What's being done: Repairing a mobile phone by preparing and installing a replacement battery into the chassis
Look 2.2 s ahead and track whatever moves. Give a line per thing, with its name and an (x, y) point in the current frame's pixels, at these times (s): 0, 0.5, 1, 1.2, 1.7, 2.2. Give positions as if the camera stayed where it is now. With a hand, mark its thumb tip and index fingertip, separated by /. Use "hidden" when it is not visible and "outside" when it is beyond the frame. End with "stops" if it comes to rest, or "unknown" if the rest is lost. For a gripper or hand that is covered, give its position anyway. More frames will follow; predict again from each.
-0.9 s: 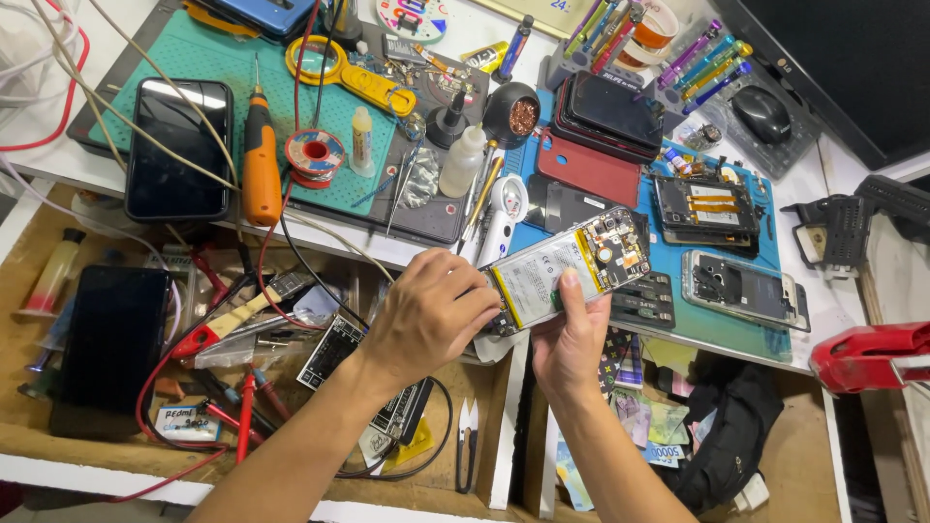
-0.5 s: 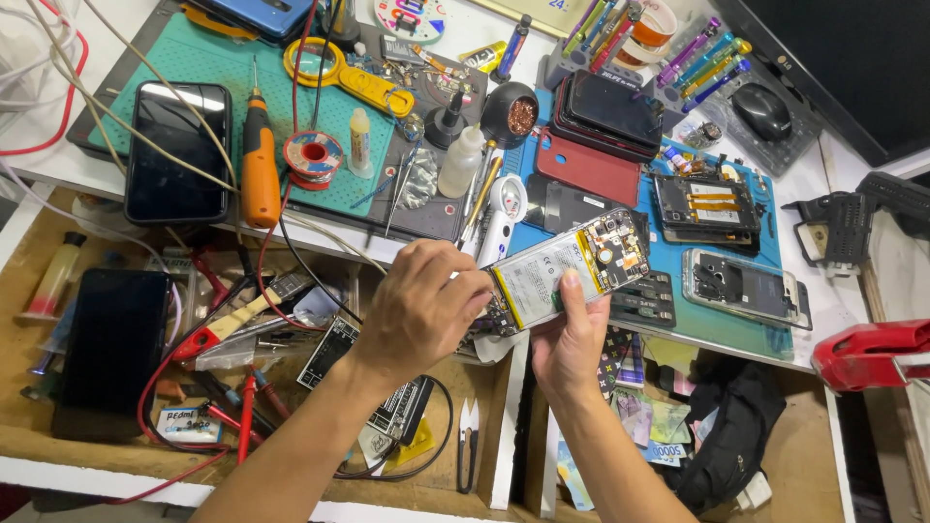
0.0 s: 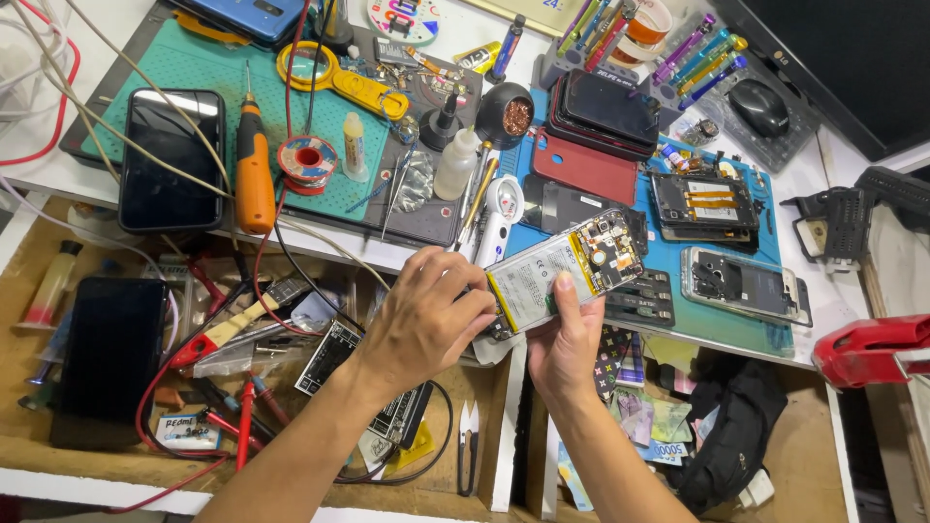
opened smartphone with exposed battery: (561, 272) (558, 272) (556, 272) (552, 275) (508, 353) (429, 403)
beige charging cable: (295, 224) (292, 225) (294, 222) (291, 222) (276, 245) (285, 267)
left hand: (492, 312)/(483, 308) (490, 312)/(481, 305) (492, 309)/(484, 304) (467, 295)/(461, 264) (426, 259)/(412, 248) (419, 242)/(391, 234)
right hand: (566, 277)/(574, 260) (564, 277)/(570, 259) (563, 281)/(569, 265) (559, 288)/(561, 270) (516, 346)/(522, 322) (460, 351)/(426, 373)

